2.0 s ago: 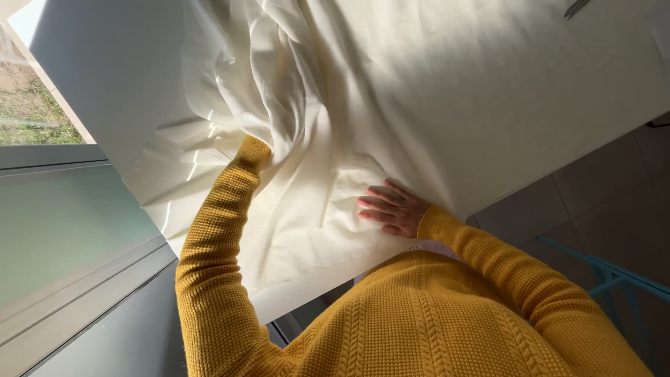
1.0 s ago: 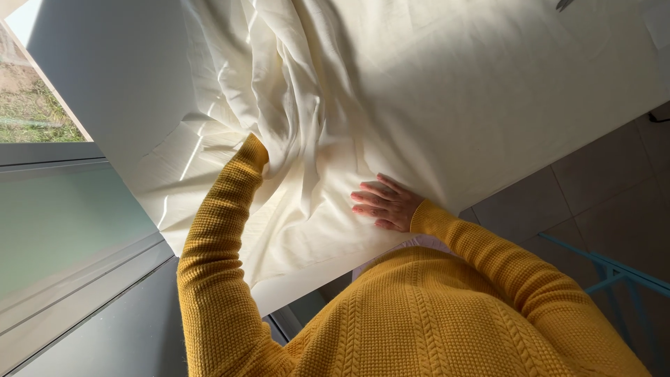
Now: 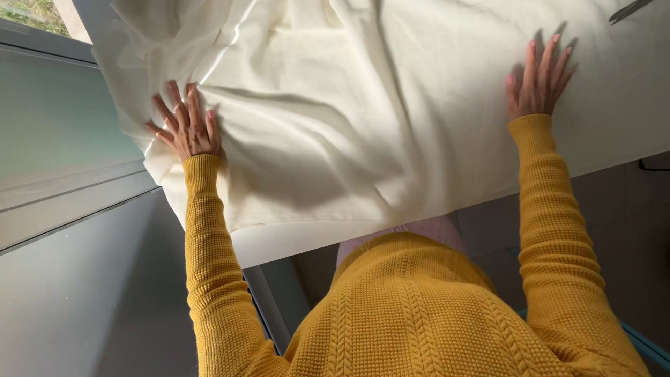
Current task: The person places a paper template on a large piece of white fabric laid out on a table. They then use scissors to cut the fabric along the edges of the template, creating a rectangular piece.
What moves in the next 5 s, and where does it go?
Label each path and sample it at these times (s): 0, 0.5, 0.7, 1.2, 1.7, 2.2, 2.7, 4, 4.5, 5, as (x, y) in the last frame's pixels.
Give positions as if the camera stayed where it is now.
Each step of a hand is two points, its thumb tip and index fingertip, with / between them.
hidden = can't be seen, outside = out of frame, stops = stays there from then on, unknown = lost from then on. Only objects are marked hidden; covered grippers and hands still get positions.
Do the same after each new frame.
large white fabric: (377, 94) (385, 111) (391, 120) (385, 130) (387, 112) (419, 110) (417, 120) (408, 123) (410, 113) (407, 109)
left hand: (218, 113)/(199, 88) (209, 148)/(193, 125) (236, 172)/(212, 149) (246, 215)/(220, 202) (270, 215)/(242, 203) (313, 198)/(282, 191) (316, 192)/(284, 187) (498, 155)/(501, 124) (422, 156)/(415, 132) (361, 178)/(341, 159)
right hand: (506, 76)/(525, 43) (543, 47)/(557, 15) (552, 57)/(567, 24) (511, 91)/(521, 58) (642, 110)/outside outside outside (503, 150)/(500, 116) (493, 155)/(484, 125) (481, 160)/(474, 129)

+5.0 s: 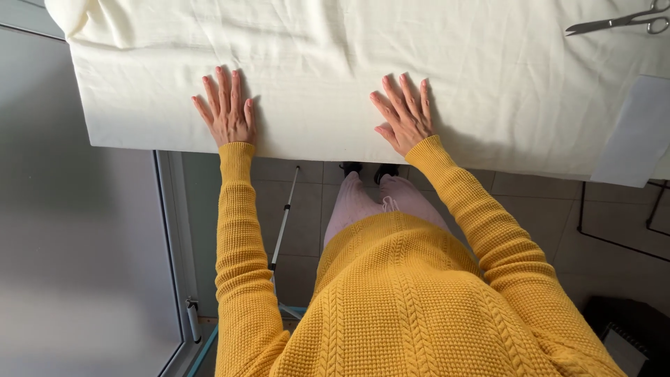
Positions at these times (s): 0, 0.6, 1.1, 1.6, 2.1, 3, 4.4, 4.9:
large white fabric: (356, 68) (381, 18) stops
metal scissors: (620, 22) (620, 22) (620, 22) (620, 22) (620, 22) (620, 22) (599, 17) (598, 21)
left hand: (249, 97)/(234, 71) (458, 135)/(480, 106) (609, 155)/(639, 125) (663, 129)/outside outside outside (581, 120)/(558, 129) (583, 128)/(555, 153)
right hand: (375, 129)/(372, 93) (603, 181)/(639, 179) outside outside outside outside (609, 22)/(611, 3) (615, 16)/(616, 0)

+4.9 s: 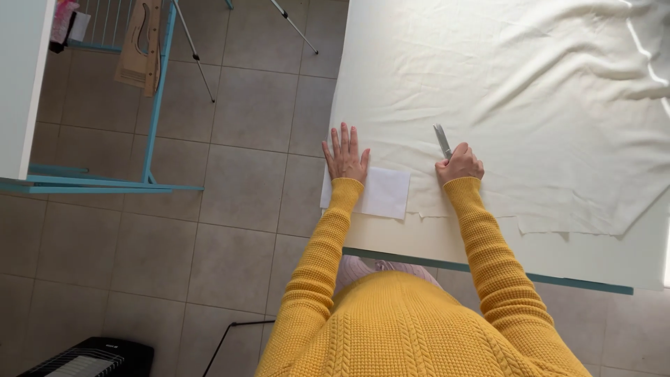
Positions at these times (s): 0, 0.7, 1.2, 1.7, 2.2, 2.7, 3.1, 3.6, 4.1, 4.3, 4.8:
large white fabric: (502, 99) (502, 99) (502, 99) (502, 99) (502, 99) (485, 118) (484, 123) (484, 139) (477, 167) stops
rectangular paper template: (374, 192) (374, 192) (374, 192) (374, 192) (370, 186) (378, 184) (378, 196) (379, 211) stops
metal scissors: (447, 152) (592, 184) (549, 166) (460, 167) (530, 166) (574, 198) (574, 209) (575, 236) (465, 210) (414, 206) (406, 206)
left hand: (371, 152)/(354, 129) (402, 17)/outside (375, 23)/outside (332, 178)/(327, 169) (335, 186)/(324, 174) (378, 187)/(376, 162) (379, 199)/(377, 173) (378, 213)/(375, 187) (347, 211)/(343, 179) stops
right hand: (449, 163)/(460, 159) (581, 182)/(581, 174) (553, 164)/(546, 162) (453, 166)/(445, 168) (537, 174)/(529, 152) (582, 203)/(582, 169) (584, 215)/(584, 183) (585, 241)/(585, 207) (477, 199)/(459, 181) (416, 193)/(413, 186) (407, 205)/(410, 192)

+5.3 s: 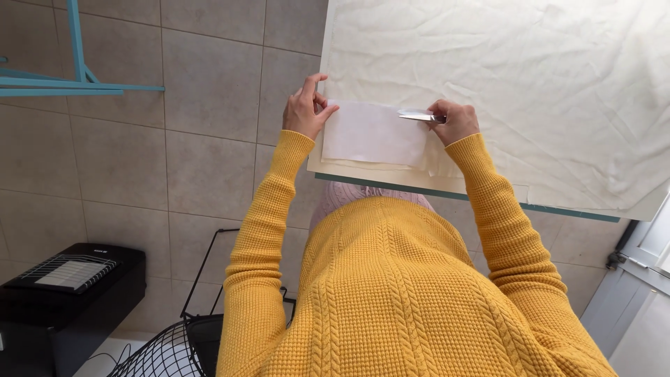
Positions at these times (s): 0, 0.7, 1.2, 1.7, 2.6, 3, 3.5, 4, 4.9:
metal scissors: (427, 117) (424, 117) (426, 119) (424, 118) (438, 157) (382, 204) (421, 242) (432, 217) (416, 187)
left hand: (337, 109)/(325, 78) (385, 142)/(388, 117) (394, 148)/(403, 121) (393, 148)/(401, 121) (405, 160)/(406, 127) (389, 174)/(389, 186) (403, 180)/(389, 212) (399, 155)/(422, 144) (400, 159)/(414, 134)
right hand: (426, 118)/(429, 113) (420, 119)/(424, 114) (421, 120)/(423, 116) (421, 118)/(424, 114) (436, 168)/(422, 168) (397, 215)/(382, 211) (435, 263)/(409, 245) (420, 234)/(425, 234) (397, 204)/(402, 206)

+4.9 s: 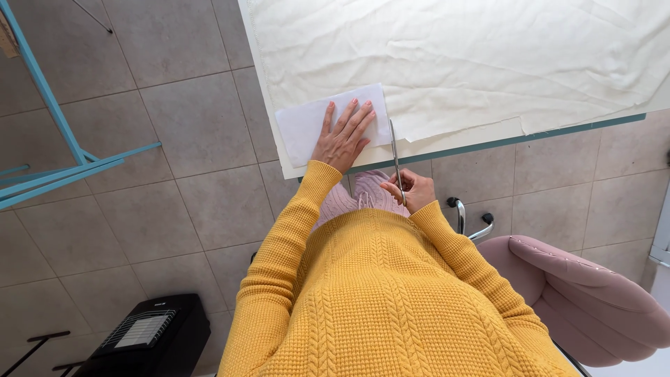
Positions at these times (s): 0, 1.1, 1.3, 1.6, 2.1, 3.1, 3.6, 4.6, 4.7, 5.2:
metal scissors: (397, 162) (396, 143) (395, 139) (395, 135) (394, 131) (434, 98) (425, 72) (408, 79) stops
right hand: (382, 186)/(390, 186) (381, 167)/(389, 171) (381, 164)/(389, 167) (380, 157)/(388, 161) (379, 154)/(388, 159) (444, 116)/(453, 113) (452, 88)/(459, 73) (434, 98)/(439, 82) stops

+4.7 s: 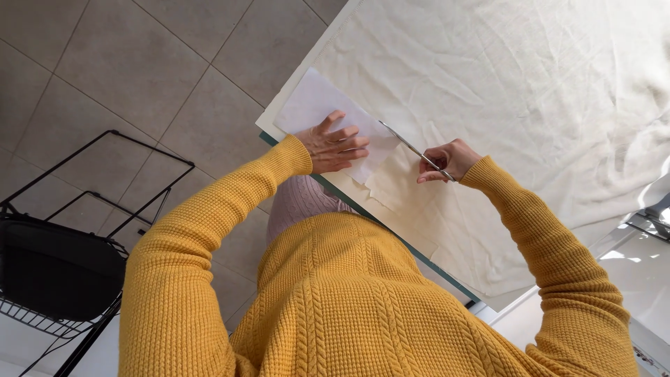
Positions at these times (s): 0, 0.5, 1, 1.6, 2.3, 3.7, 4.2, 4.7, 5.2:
metal scissors: (417, 151) (416, 150) (406, 143) (396, 135) (383, 124) (357, 102) (350, 95) (388, 97) (396, 139)
left hand: (351, 165)/(366, 148) (351, 165)/(365, 148) (351, 165)/(363, 149) (351, 165)/(359, 149) (350, 164)/(352, 149) (349, 165)/(353, 147) (349, 164)/(348, 148) (349, 166)/(352, 145) (316, 107)/(295, 64)
right hand: (418, 184)/(429, 176) (417, 181)/(430, 176) (407, 174)/(423, 167) (397, 165)/(415, 159) (383, 156)/(409, 150) (361, 137)/(384, 126) (354, 131)/(374, 121) (382, 138)/(399, 125) (378, 162)/(386, 157)

